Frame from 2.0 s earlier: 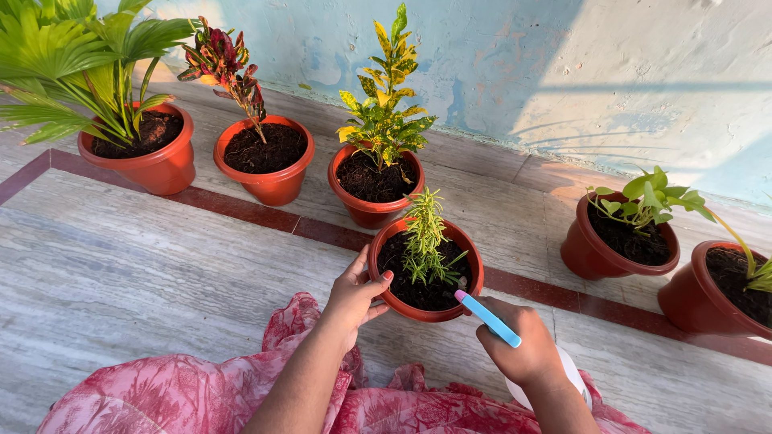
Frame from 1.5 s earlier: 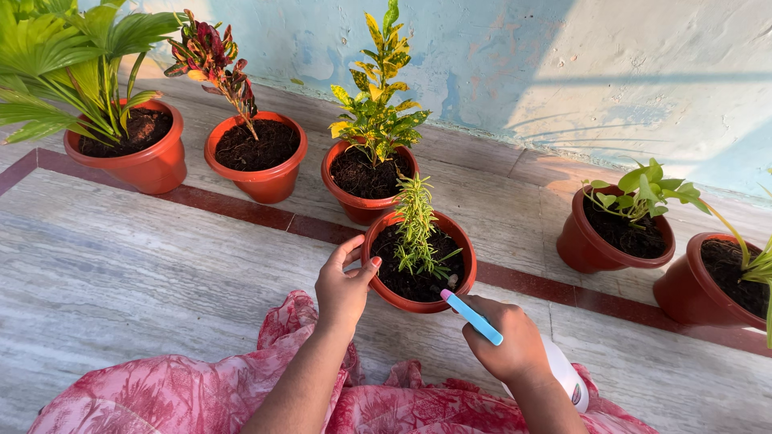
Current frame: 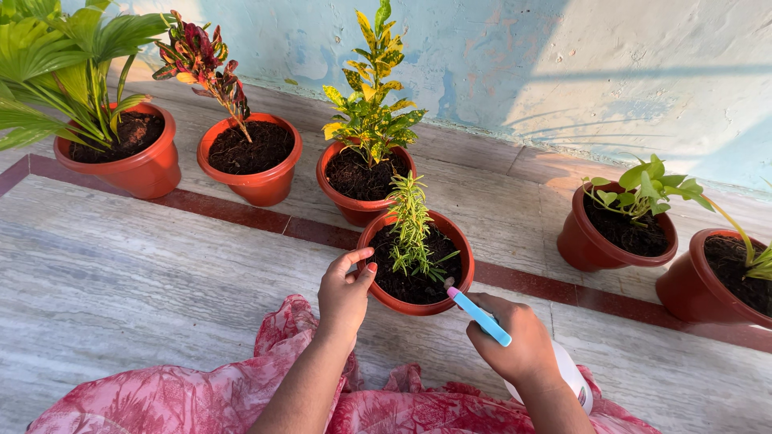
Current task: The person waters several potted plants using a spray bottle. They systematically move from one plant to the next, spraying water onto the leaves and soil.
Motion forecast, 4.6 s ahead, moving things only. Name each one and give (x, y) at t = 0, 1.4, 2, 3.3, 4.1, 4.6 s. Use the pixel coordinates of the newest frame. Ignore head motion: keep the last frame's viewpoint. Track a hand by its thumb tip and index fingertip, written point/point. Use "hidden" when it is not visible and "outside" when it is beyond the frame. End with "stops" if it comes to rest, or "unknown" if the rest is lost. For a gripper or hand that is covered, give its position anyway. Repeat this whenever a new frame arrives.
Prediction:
spray bottle with blue head and pink nozzle: (490, 325) (497, 319) (497, 313) (510, 282) (514, 298) (513, 302)
left hand: (374, 266)/(371, 252) (373, 267)/(373, 252) (371, 266)/(373, 250) (380, 260)/(333, 244) (385, 275)/(355, 260) (375, 260)/(352, 232)
right hand: (475, 325)/(465, 303) (482, 317)/(473, 297) (484, 309)/(480, 302) (485, 297)/(472, 283) (500, 302)/(481, 291) (495, 305)/(481, 294)

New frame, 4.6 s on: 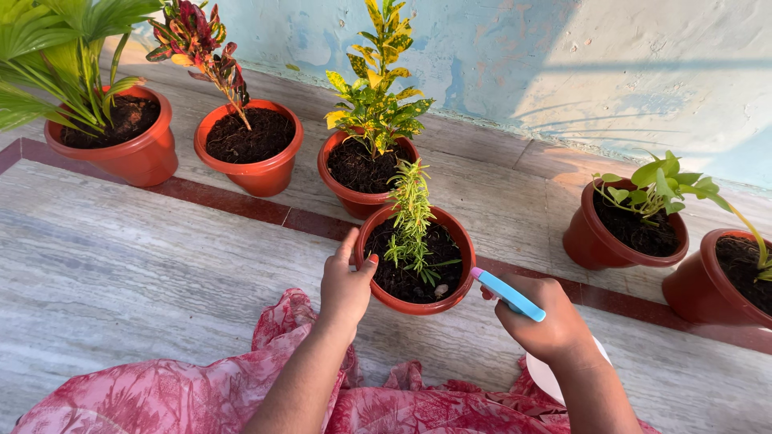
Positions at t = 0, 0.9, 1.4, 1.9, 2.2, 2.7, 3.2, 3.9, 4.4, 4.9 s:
left hand: (379, 256)/(355, 227) (389, 273)/(358, 244) (398, 280)/(362, 266) (390, 280)/(370, 252) (395, 275)/(369, 246) (388, 268)/(367, 243) (400, 272)/(370, 263) (421, 292)/(379, 269) (387, 276)/(365, 236) (320, 232)/(315, 234)
right hand: (502, 305)/(488, 294) (499, 309)/(483, 293) (509, 299)/(496, 283) (505, 300)/(491, 286) (503, 303)/(488, 286) (499, 306)/(491, 298) (495, 311)/(478, 294) (496, 307)/(483, 272) (491, 303)/(485, 293) (481, 300)/(476, 299)

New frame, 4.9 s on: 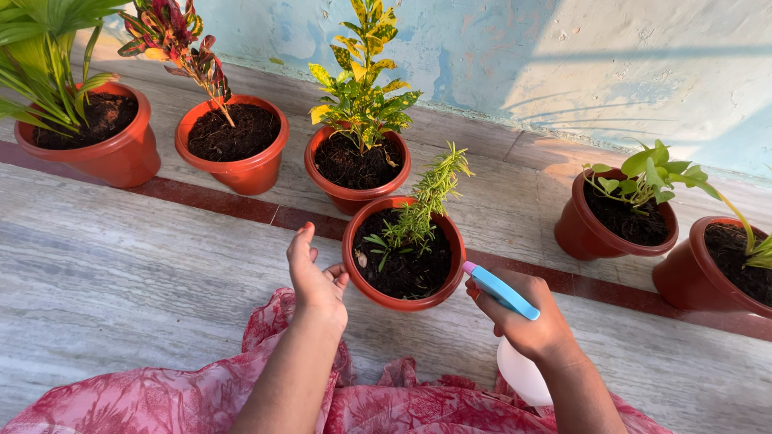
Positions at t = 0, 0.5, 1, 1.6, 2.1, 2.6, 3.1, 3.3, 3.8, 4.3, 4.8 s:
spray bottle with blue head and pink nozzle: (514, 300) (510, 297) (505, 295) (495, 296) (499, 303) (491, 310) (468, 318) (462, 318) (469, 313) (486, 312) (495, 306)
left hand: (306, 229)/(302, 231) (368, 264)/(332, 255) (370, 282)/(352, 257) (359, 267)/(353, 237) (360, 269)/(354, 239) (361, 269)/(355, 238) (355, 255)/(352, 237) stops
right hand: (474, 294)/(469, 294) (473, 290)/(469, 286) (473, 290)/(470, 286) (470, 296)/(465, 290) (471, 299)/(463, 290) (460, 303)/(454, 297) (438, 322)/(437, 313) (438, 325)/(440, 316) (446, 319)/(437, 299) (459, 316)/(462, 314) (466, 305)/(460, 301)

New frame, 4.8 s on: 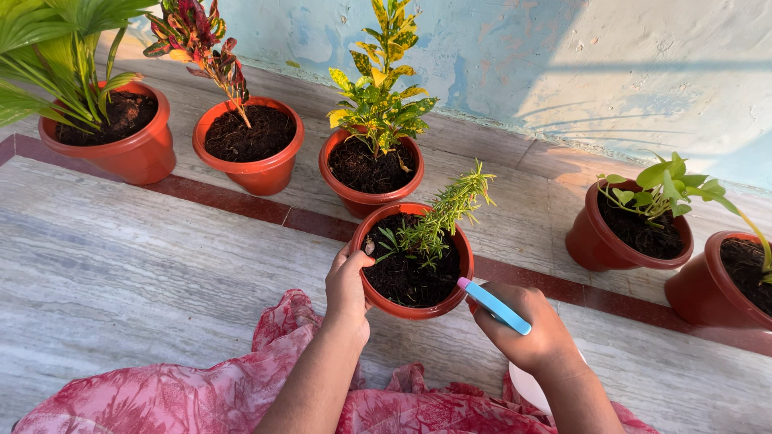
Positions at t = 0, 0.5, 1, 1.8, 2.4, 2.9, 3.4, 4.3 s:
spray bottle with blue head and pink nozzle: (507, 315) (507, 314) (503, 312) (501, 314) (517, 309) (517, 310) (529, 302) (530, 299)
red pot with small needle-leaved plant: (413, 260) (413, 260) (433, 262) (441, 252) stops
left hand: (369, 260)/(368, 241) (353, 247)/(362, 248) (377, 265)/(382, 267) (418, 288)/(413, 275) (422, 282)/(399, 273) stops
right hand: (478, 313)/(472, 308) (474, 305)/(472, 299) (476, 303)/(474, 302) (473, 306)/(472, 306) (479, 296)/(480, 292) (480, 301)/(478, 294) (487, 314)/(488, 276) (505, 312)/(492, 287)

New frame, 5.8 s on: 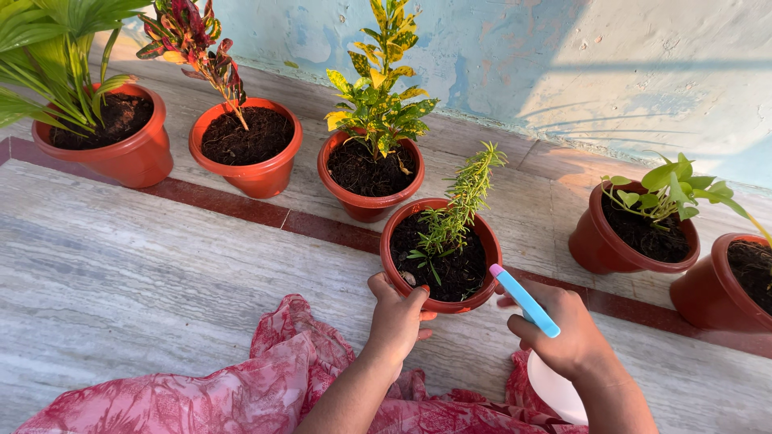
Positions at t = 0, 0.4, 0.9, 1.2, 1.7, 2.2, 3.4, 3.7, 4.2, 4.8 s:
spray bottle with blue head and pink nozzle: (536, 312) (526, 313) (515, 314) (522, 311) (526, 309) (533, 311) (531, 318) (530, 318) (535, 319) (541, 313)
left hand: (423, 288)/(398, 278) (423, 288)/(398, 277) (424, 288)/(401, 278) (423, 288)/(400, 277) (421, 289)/(393, 271) (387, 267)/(372, 236) (390, 272)/(394, 274) (404, 280)/(405, 279) (399, 283)/(367, 247) (431, 309)/(385, 287)
right hand: (515, 321)/(499, 283) (505, 322)/(516, 321) (498, 323)/(507, 321) (504, 321)/(513, 316) (507, 319)/(517, 316) (515, 323)/(522, 318) (514, 330)/(525, 328) (511, 331)/(526, 333) (516, 330)/(501, 306) (520, 324)/(507, 306)

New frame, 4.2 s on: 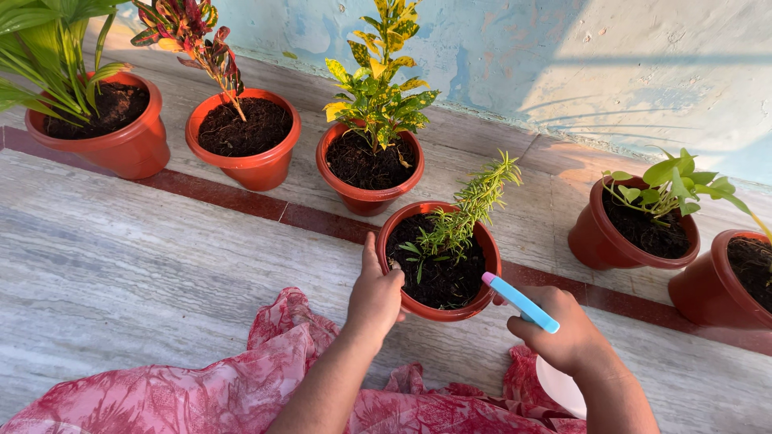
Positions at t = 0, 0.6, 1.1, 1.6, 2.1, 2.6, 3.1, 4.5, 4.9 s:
spray bottle with blue head and pink nozzle: (533, 312) (539, 307) (536, 311) (545, 308) (569, 313) (572, 311) (571, 309) (559, 296) (558, 300)
left hand: (398, 276)/(366, 240) (429, 302)/(384, 281) (390, 277)/(378, 238) (418, 304)/(383, 288) (385, 278)/(367, 253) (385, 278)/(365, 247) stops
right hand: (514, 324)/(500, 299) (518, 318)/(506, 300) (518, 324)/(528, 327) (520, 315)/(508, 296) (530, 313)/(514, 287) (535, 310)/(515, 273) (527, 304)/(514, 269) (518, 289)/(509, 261) (515, 294)/(503, 264)

